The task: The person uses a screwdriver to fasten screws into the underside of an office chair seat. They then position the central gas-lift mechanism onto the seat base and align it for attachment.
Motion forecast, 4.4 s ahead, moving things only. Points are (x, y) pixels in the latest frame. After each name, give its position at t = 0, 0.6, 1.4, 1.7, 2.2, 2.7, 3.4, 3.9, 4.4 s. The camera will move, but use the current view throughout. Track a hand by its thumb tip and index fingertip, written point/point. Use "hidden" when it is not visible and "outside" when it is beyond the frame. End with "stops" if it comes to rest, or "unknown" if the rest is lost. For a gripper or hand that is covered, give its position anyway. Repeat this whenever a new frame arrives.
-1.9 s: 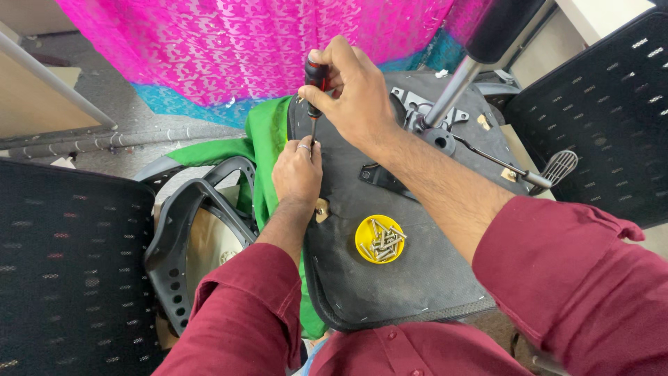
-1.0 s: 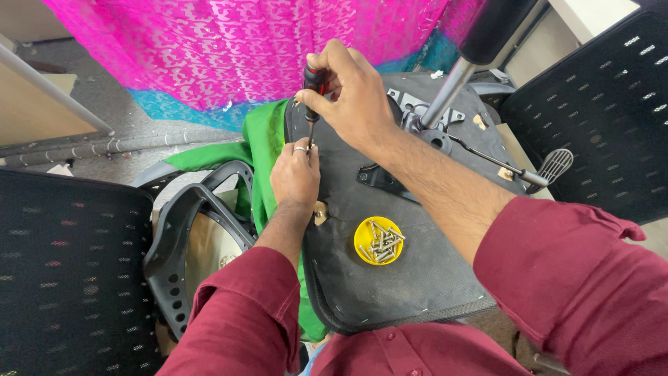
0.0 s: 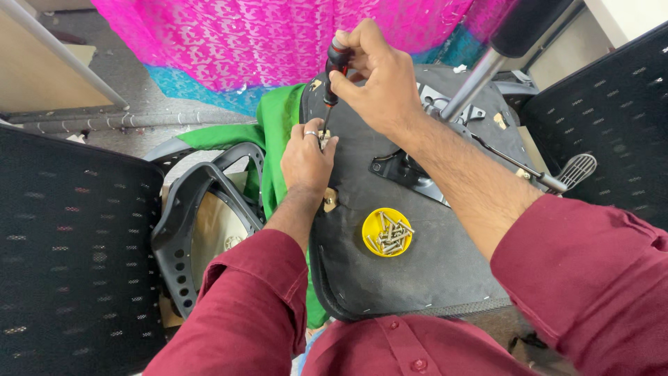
left hand: (335, 139)/(320, 122) (335, 110)/(322, 110) (326, 118)/(322, 108) (331, 115)/(320, 110) (329, 118)/(323, 110) (332, 116)/(322, 111) (329, 118)/(322, 114) (329, 120)/(324, 113) (331, 129)/(322, 119)
right hand: (330, 72)/(343, 41) (322, 74)/(348, 49) (320, 81)/(333, 49) (322, 83)/(340, 55) (325, 83)/(336, 56) (326, 85)/(335, 52) (329, 85)/(338, 51) (327, 83)/(341, 53) (325, 82)/(343, 54)

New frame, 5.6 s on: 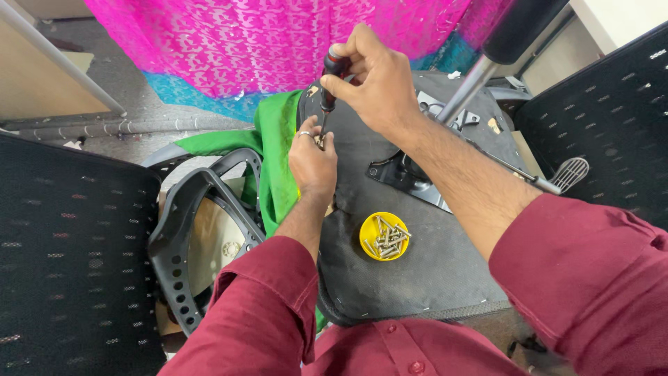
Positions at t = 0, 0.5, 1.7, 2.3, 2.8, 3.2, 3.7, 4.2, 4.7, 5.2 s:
black and red screwdriver: (330, 90) (330, 92) (329, 95) (327, 94) (327, 91) (327, 89) (318, 88) (322, 89) (320, 92) (317, 96)
left hand: (330, 132)/(314, 116) (332, 154)/(311, 119) (331, 154)/(312, 121) (333, 151)/(318, 122) (335, 149)/(329, 116) (338, 147)/(325, 116) (325, 122)/(315, 123) (322, 127)/(317, 124) (325, 128)/(315, 126) (319, 130)/(314, 126)
right hand: (326, 81)/(346, 57) (319, 76)/(345, 58) (319, 80)/(344, 58) (323, 83)/(335, 52) (320, 80)/(341, 56) (319, 80)/(336, 56) (320, 86)/(330, 58) (319, 84)/(328, 59) (318, 84)/(329, 64) (311, 90)/(324, 64)

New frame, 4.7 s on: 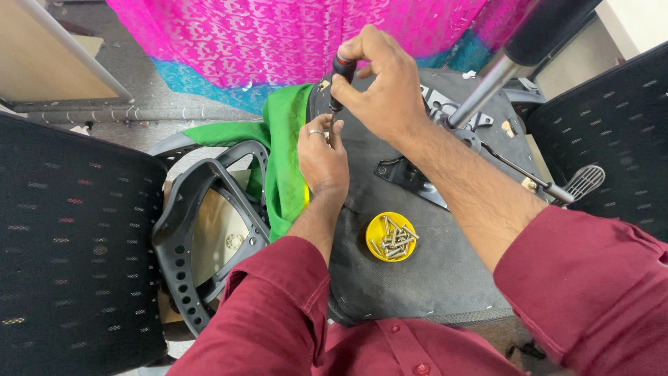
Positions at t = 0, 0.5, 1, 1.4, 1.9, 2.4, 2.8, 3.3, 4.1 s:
left hand: (339, 123)/(330, 120) (333, 125)/(328, 121) (337, 126)/(331, 127) (333, 128)/(328, 125) (340, 133)/(325, 123) (331, 138)/(322, 123) (332, 137)/(320, 123) (332, 139)/(323, 123) (335, 133)/(328, 125)

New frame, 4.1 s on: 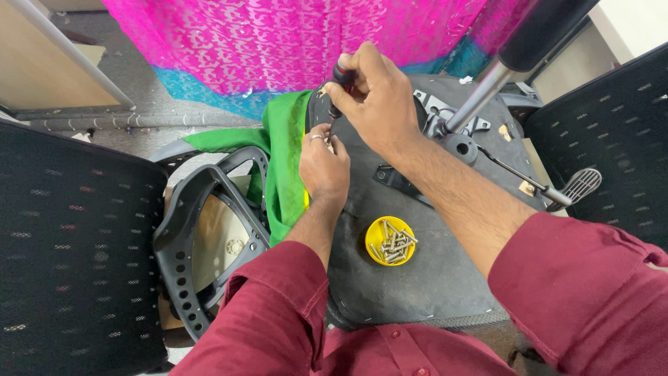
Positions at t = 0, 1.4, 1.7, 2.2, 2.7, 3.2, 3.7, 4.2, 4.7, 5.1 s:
right hand: (329, 86)/(351, 67) (335, 93)/(348, 58) (340, 91)/(345, 63) (338, 89)/(352, 58) (330, 104)/(345, 68) (333, 90)/(350, 72) (326, 93)/(348, 73) stops

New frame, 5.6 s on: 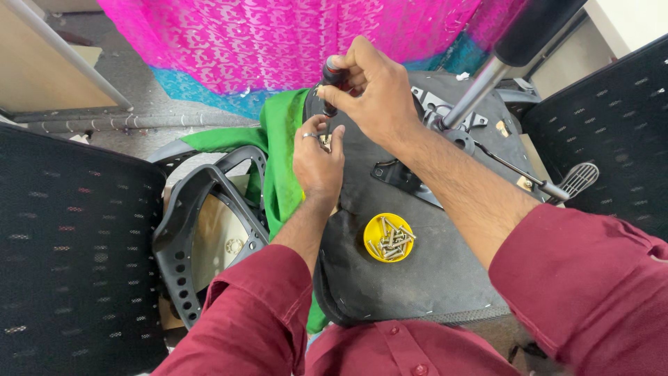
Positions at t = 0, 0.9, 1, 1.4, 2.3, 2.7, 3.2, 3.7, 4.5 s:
black and red screwdriver: (331, 92) (338, 77) (336, 78) (336, 76) (338, 76) (340, 77) (338, 78) (341, 77) (342, 82)
left hand: (341, 127)/(322, 117) (343, 101)/(329, 79) (345, 104)/(329, 79) (338, 98)/(333, 76) (347, 101)/(330, 77) (344, 100)/(332, 76) (339, 105)/(330, 78) (338, 107)/(329, 80) (351, 116)/(334, 94)
right hand: (324, 91)/(345, 69) (336, 75)/(347, 51) (334, 81)/(347, 56) (335, 79)/(341, 54) (326, 76)/(345, 55) (332, 77)/(348, 62) (334, 83)/(343, 59) (337, 81)/(351, 59) (335, 85)/(351, 64)

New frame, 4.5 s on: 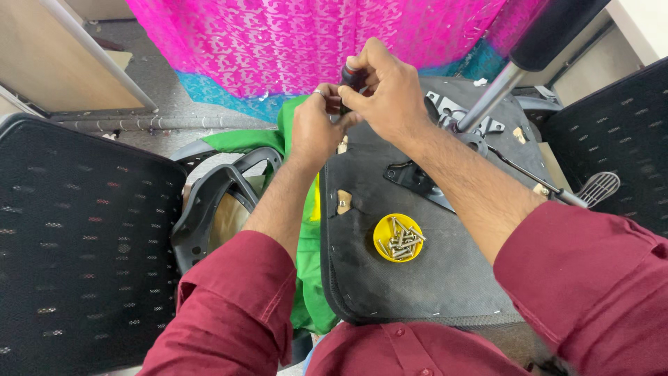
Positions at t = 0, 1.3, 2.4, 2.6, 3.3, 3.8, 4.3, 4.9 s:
left hand: (358, 119)/(342, 97) (346, 168)/(327, 147) (346, 168)/(329, 146) (346, 167)/(329, 146) (347, 168)/(330, 146) (347, 168)/(330, 146) (346, 168)/(337, 149) (347, 167)/(346, 154)

